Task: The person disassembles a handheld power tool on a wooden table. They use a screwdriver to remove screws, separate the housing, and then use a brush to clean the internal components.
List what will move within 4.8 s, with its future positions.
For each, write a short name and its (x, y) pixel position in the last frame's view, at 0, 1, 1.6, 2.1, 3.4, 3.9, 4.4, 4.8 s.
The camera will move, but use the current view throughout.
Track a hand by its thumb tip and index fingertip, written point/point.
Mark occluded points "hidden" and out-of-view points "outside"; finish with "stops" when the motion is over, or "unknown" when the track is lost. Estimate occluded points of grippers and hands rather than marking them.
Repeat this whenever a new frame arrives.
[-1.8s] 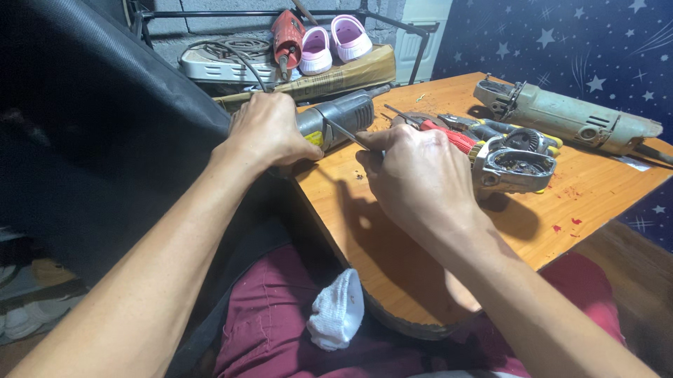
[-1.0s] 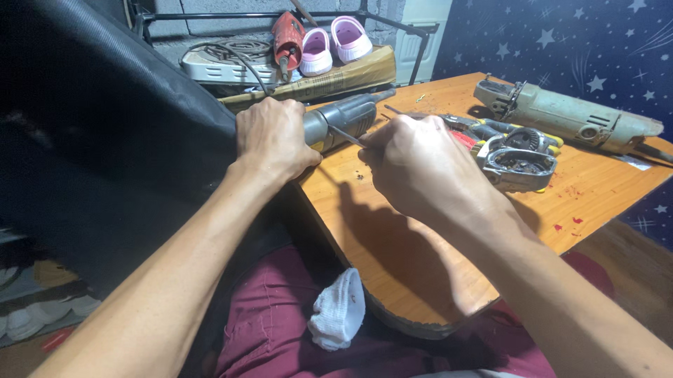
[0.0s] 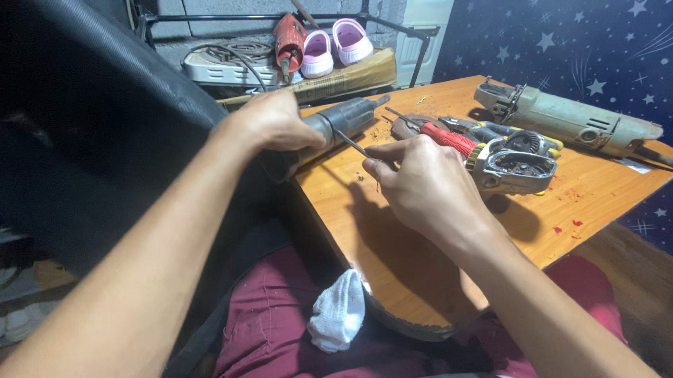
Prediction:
gray angle grinder motor body: (297, 145) (298, 137) (302, 134) (297, 150) (308, 134) (302, 129) (298, 135) (308, 133)
black vented rear housing cover: (350, 117) (350, 115) (355, 111) (348, 121) (358, 111) (349, 99) (362, 113) (373, 123)
black and yellow flathead screwdriver: (379, 164) (379, 168) (369, 171) (375, 176) (371, 162) (411, 167) (414, 175) (414, 175)
left hand: (325, 147)/(305, 114) (322, 160)/(292, 136) (322, 156)/(293, 131) (319, 156)/(289, 132) (323, 162)/(294, 126) (317, 156)/(288, 116) (300, 165)/(296, 113) (308, 163)/(320, 105)
right hand: (366, 158)/(372, 148) (372, 164)/(375, 158) (363, 157)/(356, 186) (355, 161)/(362, 154) (366, 153)/(371, 180) (405, 177)/(410, 159) (397, 150)/(405, 74) (382, 156)/(384, 79)

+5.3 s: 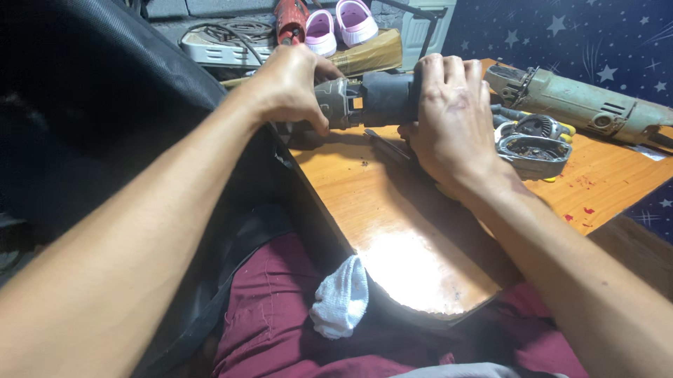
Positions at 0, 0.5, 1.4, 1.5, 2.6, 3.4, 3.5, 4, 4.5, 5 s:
gray angle grinder motor body: (322, 106) (323, 102) (326, 101) (325, 102) (336, 108) (334, 107) (337, 103) (348, 91) (344, 103) (340, 100)
black vented rear housing cover: (393, 99) (401, 95) (438, 95) (440, 95) (469, 93) stops
left hand: (322, 132)/(337, 76) (325, 129)/(336, 76) (313, 130)/(323, 82) (314, 130)/(324, 79) (324, 131)/(331, 81) (322, 123)/(286, 79) (321, 107)/(277, 87) (329, 66)/(347, 74) (319, 65)/(354, 79) (320, 67)/(358, 90)
right hand: (406, 129)/(424, 72) (430, 119)/(439, 64) (442, 125)/(468, 68) (442, 125)/(474, 66) (395, 108)/(409, 61) (371, 116)/(409, 112) (367, 109)/(403, 122) (395, 97)/(394, 127) (387, 114)/(368, 122) (364, 112)/(349, 150)

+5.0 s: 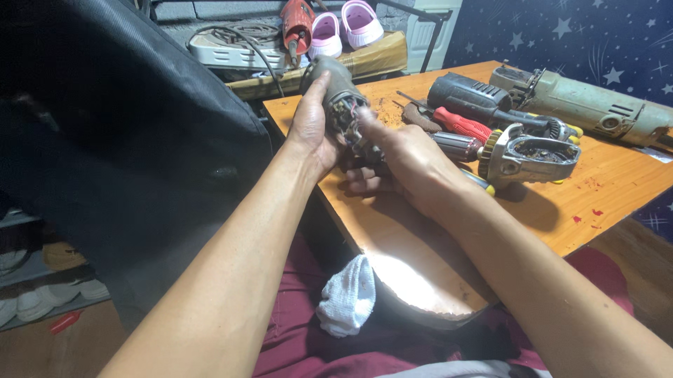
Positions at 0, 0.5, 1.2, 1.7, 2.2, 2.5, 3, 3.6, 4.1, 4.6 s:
gray angle grinder motor body: (341, 103) (345, 110) (342, 106) (341, 100) (339, 103) (340, 102) (350, 105) (351, 105) (351, 101) (355, 99)
left hand: (321, 70)/(358, 93) (326, 72)/(347, 83) (327, 64)/(344, 79) (325, 59)/(350, 72) (324, 60)/(346, 74) (321, 64)/(348, 79) (321, 71)/(346, 79) (327, 71)/(347, 80) (316, 73)/(343, 77) (331, 71)/(322, 71)
right hand: (365, 115)/(349, 153) (374, 119)/(357, 135) (380, 106)/(352, 142) (360, 129)/(350, 148) (369, 129)/(384, 125) (361, 126)/(360, 131) (397, 102)/(378, 123) (401, 99)/(374, 131) (399, 103)/(376, 132) (403, 115)/(377, 132)

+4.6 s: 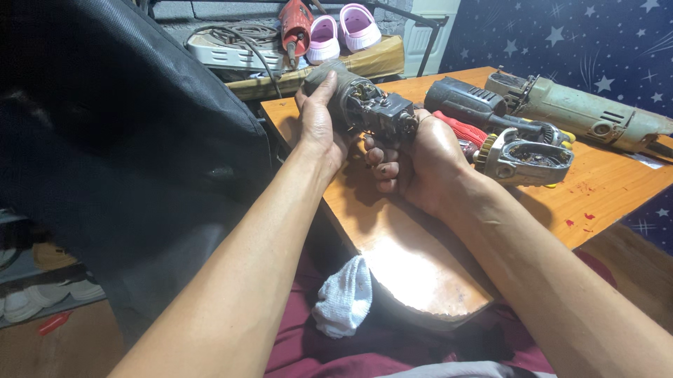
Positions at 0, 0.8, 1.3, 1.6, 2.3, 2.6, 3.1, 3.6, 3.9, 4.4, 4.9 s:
gray angle grinder motor body: (354, 100) (338, 83) (343, 74) (360, 71) (315, 84) (319, 84) (321, 88) (323, 88) (323, 88) (324, 89) (324, 78)
red-handled screwdriver: (447, 122) (447, 122) (447, 122) (447, 122) (447, 122) (447, 122) (447, 122) (447, 122) (441, 120) (438, 120) (393, 146)
left hand: (331, 71)/(321, 72) (311, 49)/(351, 65) (318, 26)/(357, 58) (348, 23)/(369, 52) (293, 63)/(324, 79) (294, 64)/(330, 84) (300, 65)/(332, 88) (302, 68)/(334, 89) (300, 66)/(333, 88) (300, 66)/(334, 88) (330, 76)/(327, 75)
right hand: (403, 116)/(376, 133) (357, 138)/(342, 156) (364, 128)/(341, 156) (377, 131)/(338, 159) (429, 169)/(437, 160) (428, 162)/(439, 159) (420, 131)/(433, 132) (439, 113)/(451, 119) (440, 112)/(456, 112) (425, 120)/(448, 107) (386, 139)/(397, 151)

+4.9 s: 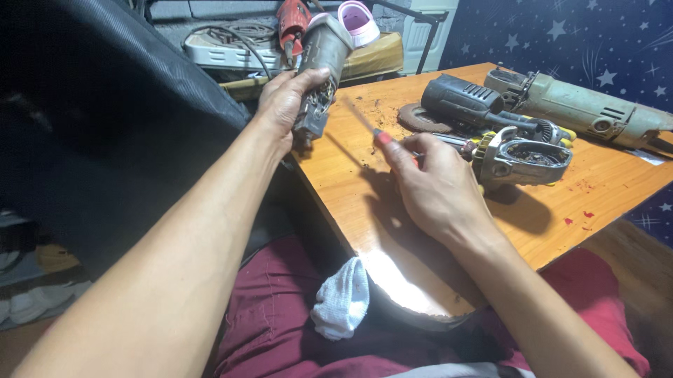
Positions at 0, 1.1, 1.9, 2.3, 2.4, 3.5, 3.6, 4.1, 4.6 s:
gray angle grinder motor body: (321, 76) (334, 102) (335, 103) (337, 104) (337, 106) (339, 105) (341, 106) (339, 105) (336, 104)
red-handled screwdriver: (387, 143) (380, 165) (382, 165) (383, 164) (381, 163) (385, 155) (384, 158) (393, 145) (385, 158)
left hand: (326, 73)/(323, 72) (332, 95)/(334, 100) (331, 96)/(334, 98) (332, 97)/(334, 97) (333, 100)/(334, 98) (336, 100)/(336, 102) (339, 101)/(334, 104) (338, 97)/(336, 104) (331, 99)/(331, 104)
right hand: (383, 136)/(394, 148) (398, 159)/(391, 169) (401, 158)/(392, 169) (403, 153)/(388, 168) (398, 152)/(377, 159) (380, 154)/(372, 167) (378, 158)/(369, 165) (409, 127)/(402, 133) (381, 174)/(380, 146)

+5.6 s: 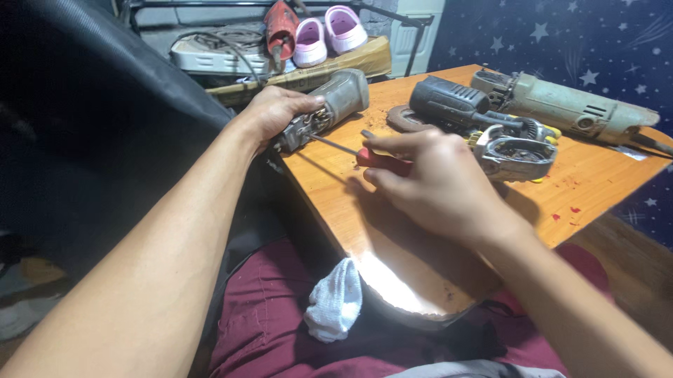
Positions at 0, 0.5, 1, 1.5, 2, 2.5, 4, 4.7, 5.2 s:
red-handled screwdriver: (370, 159) (375, 157) (375, 151) (377, 143) (377, 145) (378, 144) (404, 152) (408, 150) (411, 158)
left hand: (321, 100)/(322, 106) (324, 100)/(324, 107) (322, 100)/(323, 107) (321, 98)/(323, 107) (322, 97)/(325, 104) (322, 98)/(324, 108) (323, 99)/(323, 102) (321, 108)/(311, 96) (316, 116)/(305, 104)
right hand: (357, 164)/(363, 141) (374, 161)/(371, 130) (371, 157)/(371, 137) (385, 154)/(378, 136) (375, 152)/(383, 122) (373, 151)/(383, 136) (410, 163)/(415, 141) (407, 159)/(416, 139) (410, 168)/(417, 149)

